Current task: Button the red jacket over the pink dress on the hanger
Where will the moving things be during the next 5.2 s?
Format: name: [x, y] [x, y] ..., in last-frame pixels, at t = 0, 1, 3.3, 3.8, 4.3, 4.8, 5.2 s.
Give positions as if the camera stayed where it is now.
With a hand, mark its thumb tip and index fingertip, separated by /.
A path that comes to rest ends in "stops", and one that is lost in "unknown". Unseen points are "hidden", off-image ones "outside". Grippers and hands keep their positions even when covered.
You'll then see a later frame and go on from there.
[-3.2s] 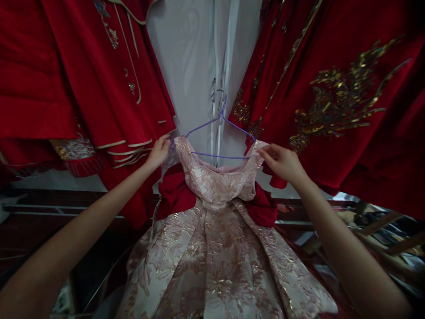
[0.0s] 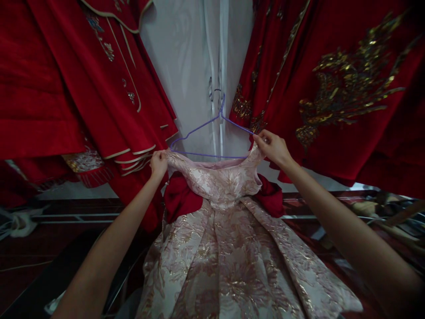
pink brocade dress: [224, 232] [228, 235] [234, 263] stops
short red jacket: [182, 197] [182, 195] [210, 154] [224, 155] [227, 155] [230, 167] [234, 168]
purple wire hanger: [220, 133] [222, 135] [222, 118] stops
left hand: [163, 152]/[167, 153] [181, 173]/[177, 175] [197, 138]/[196, 144] [200, 142]/[199, 143] [203, 143]/[200, 144] [212, 150]/[210, 152] [225, 150]/[222, 156]
right hand: [255, 136]/[258, 143] [255, 137]/[260, 143] [226, 145]/[232, 143] [282, 131]/[282, 124] [248, 152]/[256, 151] [230, 162]/[234, 159] [229, 164]/[235, 160]

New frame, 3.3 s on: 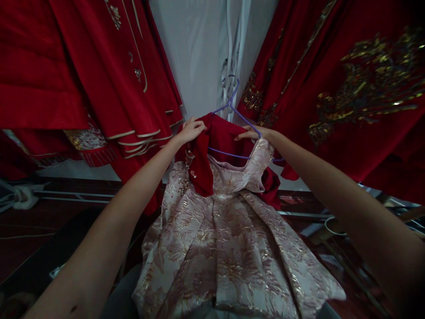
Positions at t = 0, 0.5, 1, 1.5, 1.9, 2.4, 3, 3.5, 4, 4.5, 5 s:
short red jacket: [219, 142] [231, 143] [234, 143] [236, 154] [238, 155] [235, 158] stops
left hand: [204, 126]/[203, 132] [207, 130]/[205, 131] [210, 132]/[207, 133] [219, 139]/[217, 141] [233, 140]/[229, 147] [229, 149]/[226, 149] [226, 159]/[222, 151] [228, 157]/[228, 151] [229, 155]/[229, 151] stops
right hand: [234, 135]/[240, 135] [295, 126]/[296, 119] [257, 145]/[265, 145] [237, 153]/[241, 151] [236, 155]/[243, 151] [235, 154]/[239, 153] [236, 153]/[237, 153] [237, 154]/[238, 154] [235, 153]/[237, 153] [232, 151]/[232, 149] [230, 151]/[233, 148]

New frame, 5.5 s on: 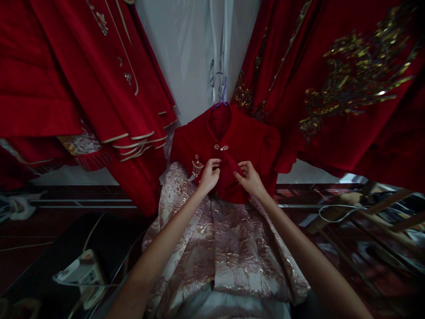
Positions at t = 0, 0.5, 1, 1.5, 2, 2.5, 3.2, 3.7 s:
left hand: [217, 169]/[220, 161] [209, 169]/[207, 165] [198, 162]/[199, 160] [202, 162]/[200, 158] [200, 164]/[201, 160] [204, 182]/[201, 180] [204, 179]/[199, 182] [207, 184]/[207, 181]
right hand: [235, 173]/[240, 166] [216, 176]/[213, 169] [205, 163]/[201, 159] [204, 159]/[201, 156] [205, 159]/[202, 157] [215, 181]/[211, 176] [212, 183]/[213, 182] [211, 181]/[211, 179]

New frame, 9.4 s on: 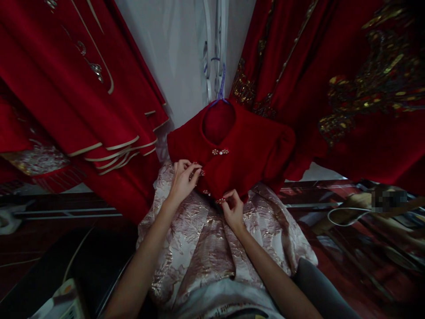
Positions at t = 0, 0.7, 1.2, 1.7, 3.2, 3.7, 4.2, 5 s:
pink brocade dress: [221, 241] [221, 241] [221, 241] [221, 241] [221, 241] [226, 220] [228, 223] [229, 233]
short red jacket: [226, 153] [226, 156] [228, 155] [228, 157] [172, 205] stops
left hand: [199, 171]/[200, 166] [204, 159]/[206, 156] [223, 153]/[225, 148] [216, 150]/[221, 145] unknown
right hand: [223, 199]/[225, 199] [222, 205]/[223, 205] [232, 197]/[229, 204] [239, 161]/[236, 159] [264, 179]/[263, 177] [262, 121]/[258, 123] [274, 125]/[272, 128] [274, 173]/[274, 179]

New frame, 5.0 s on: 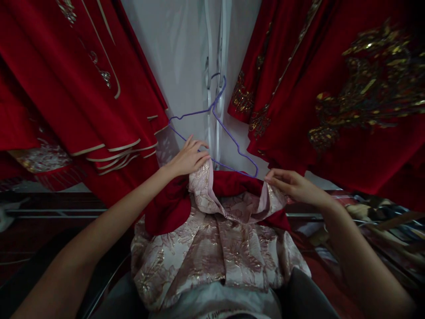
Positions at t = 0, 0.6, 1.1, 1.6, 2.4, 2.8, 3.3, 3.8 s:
pink brocade dress: [222, 237] [222, 233] [222, 233] [222, 232] [222, 226] [222, 233] stops
purple wire hanger: [212, 133] [212, 133] [212, 133] [212, 133] [221, 126] [220, 126] [223, 135] [225, 136]
left hand: [209, 158]/[208, 159] [235, 164]/[233, 167] [227, 164]/[224, 167] [223, 164]/[222, 166] [190, 132]/[189, 136] [174, 130]/[174, 139] [167, 149]/[170, 153] [168, 176]/[169, 167]
right hand: [268, 180]/[268, 186] [292, 157]/[293, 162] unknown

